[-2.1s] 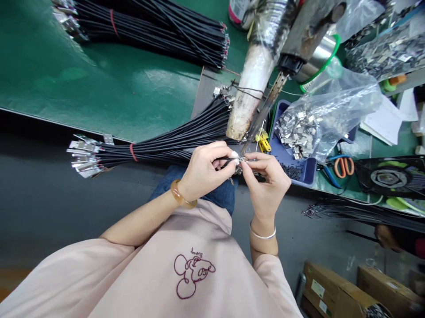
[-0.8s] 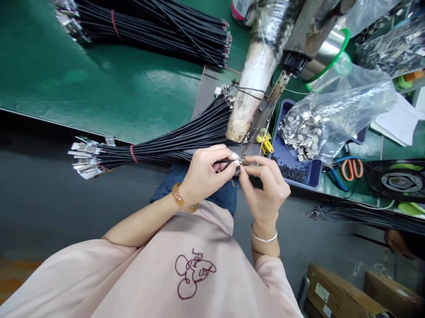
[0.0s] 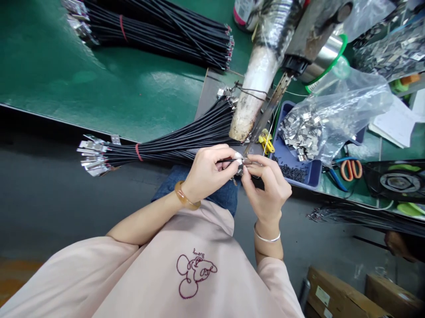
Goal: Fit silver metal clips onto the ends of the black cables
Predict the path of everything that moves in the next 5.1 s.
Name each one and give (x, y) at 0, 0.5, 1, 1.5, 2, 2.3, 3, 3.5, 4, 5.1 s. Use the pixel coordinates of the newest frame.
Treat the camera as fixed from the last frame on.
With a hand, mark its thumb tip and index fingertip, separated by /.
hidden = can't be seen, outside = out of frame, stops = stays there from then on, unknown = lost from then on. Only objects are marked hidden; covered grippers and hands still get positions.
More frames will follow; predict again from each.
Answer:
thin silver solder wire: (266, 146) (265, 146) (265, 146) (295, 130) hidden hidden hidden hidden (264, 141) (300, 175)
small silver metal clip: (243, 161) (242, 171) (244, 163) (242, 169) (240, 167) (240, 167) (244, 162) (243, 164) (242, 158) (246, 165)
left hand: (238, 161)/(240, 167) (234, 172)/(236, 177) (231, 170)/(234, 172) (237, 169)/(231, 177) (234, 166)/(233, 169) (233, 166)/(232, 169) (238, 168)/(238, 169) (239, 164)/(237, 169) (239, 159)/(238, 164) (238, 165)/(239, 168)
right hand: (246, 169)/(244, 174) (247, 166)/(252, 169) (241, 169)/(239, 176) (281, 157)/(282, 160) (249, 163)/(243, 167) (246, 164)/(240, 170) (257, 166)/(257, 166) (247, 168)/(247, 171) (248, 161)/(247, 165) (296, 212)/(291, 211)

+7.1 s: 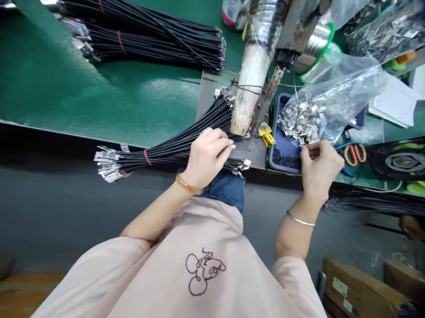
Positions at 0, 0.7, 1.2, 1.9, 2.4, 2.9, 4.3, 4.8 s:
thin silver solder wire: (298, 119) (298, 118) (280, 135) (266, 139) (267, 138) (267, 139) (259, 141) (265, 132)
small silver metal clip: hidden hidden (276, 158) (249, 160) (248, 158) (248, 156) stops
left hand: (233, 144)/(233, 149) (230, 145)/(231, 149) (237, 159)/(239, 159) (246, 165)/(243, 168) (245, 166)/(242, 166) (242, 163)/(242, 164) (240, 155)/(240, 160) (241, 156)/(240, 165)
right hand: (304, 148)/(306, 152) (293, 150)/(296, 155) (275, 159)/(278, 169) (259, 168)/(259, 168) (259, 170)/(260, 170) (258, 171)/(260, 171) (248, 163)/(248, 169) (251, 158)/(250, 161)

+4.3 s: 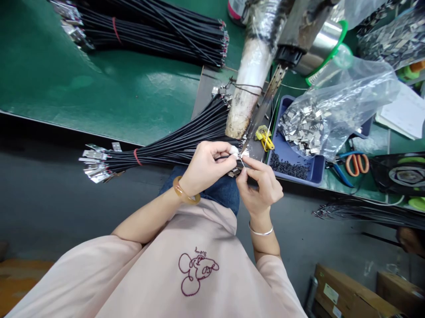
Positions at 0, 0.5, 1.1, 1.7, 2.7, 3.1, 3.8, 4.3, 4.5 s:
thin silver solder wire: (256, 146) (263, 137) (263, 135) (263, 137) (265, 139) (266, 140) (259, 137) (263, 138) (260, 141)
left hand: (234, 159)/(235, 164) (236, 161)/(234, 170) (238, 155)/(239, 163) (236, 160)/(237, 168) (235, 160)/(237, 167) (234, 161)/(236, 166) (234, 156)/(238, 162) (234, 160)/(236, 168) (238, 165)/(240, 172)
right hand: (243, 168)/(241, 175) (246, 164)/(244, 167) (245, 162)/(244, 166) (246, 164)/(246, 167) (244, 166)/(244, 171) (244, 169)/(243, 174) (244, 160)/(243, 165) (244, 165)/(242, 171) (251, 165)/(253, 167)

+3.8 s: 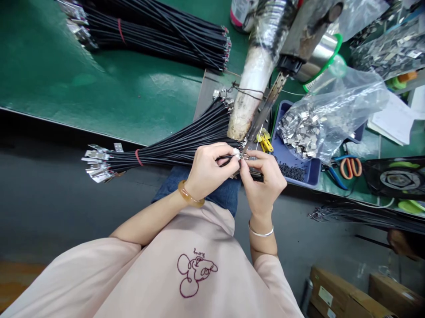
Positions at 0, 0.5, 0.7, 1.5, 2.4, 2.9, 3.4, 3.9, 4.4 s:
thin silver solder wire: (260, 139) (263, 140) (260, 143) (271, 145) (297, 132) (275, 144) (266, 141) (263, 142) (261, 144)
small silver metal clip: (242, 156) (242, 158) (244, 164) (246, 165) (245, 167) (242, 159) (241, 160) (244, 164) (241, 160)
left hand: (234, 157)/(238, 163) (235, 161)/(236, 169) (238, 166)/(240, 172) (234, 170)/(234, 172) (236, 167)/(238, 168) (237, 167)/(234, 167) (237, 169)/(234, 169) (240, 165)/(238, 167) (238, 160)/(236, 163)
right hand: (244, 161)/(243, 165) (244, 166)/(242, 171) (251, 166)/(253, 168) (267, 170)/(267, 169) (284, 160)/(286, 164) (264, 168)/(266, 167) (247, 163)/(243, 171) (288, 173)/(297, 167) (246, 163)/(248, 168)

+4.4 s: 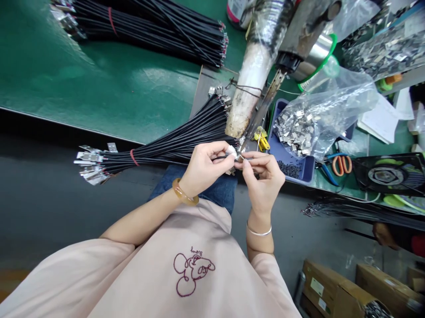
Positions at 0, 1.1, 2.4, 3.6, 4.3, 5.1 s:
black cable bundle with clips on both ends: (161, 149) (161, 149) (161, 149) (139, 166) hidden outside
left hand: (235, 157)/(234, 161) (236, 159)/(232, 164) (231, 173)/(233, 170) (107, 147)/(133, 155) unknown
right hand: (244, 161)/(246, 165) (243, 162)/(246, 167) (288, 173)/(286, 171) (235, 188)/(235, 188) (174, 196)/(181, 199) (153, 185)/(163, 192)

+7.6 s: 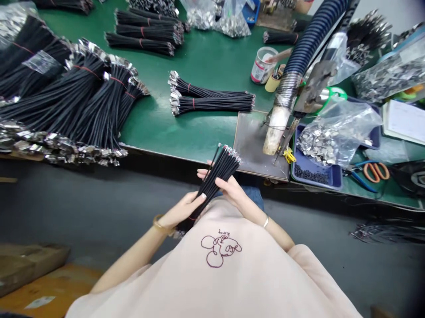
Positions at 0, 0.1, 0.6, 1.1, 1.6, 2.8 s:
black cable bundle with bare wire tips: (208, 188) (212, 195) (226, 216) (208, 197) (215, 142) (222, 153)
left hand: (207, 194)/(203, 205) (215, 206)/(209, 210) (227, 225)/(227, 218) (205, 189)/(203, 199) (237, 134)/(227, 137) (256, 160)/(256, 160)
right hand: (214, 180)/(206, 168) (214, 178)/(210, 172) (233, 204)/(226, 194) (230, 198)/(221, 189) (259, 197)/(252, 184) (312, 163)/(311, 166)

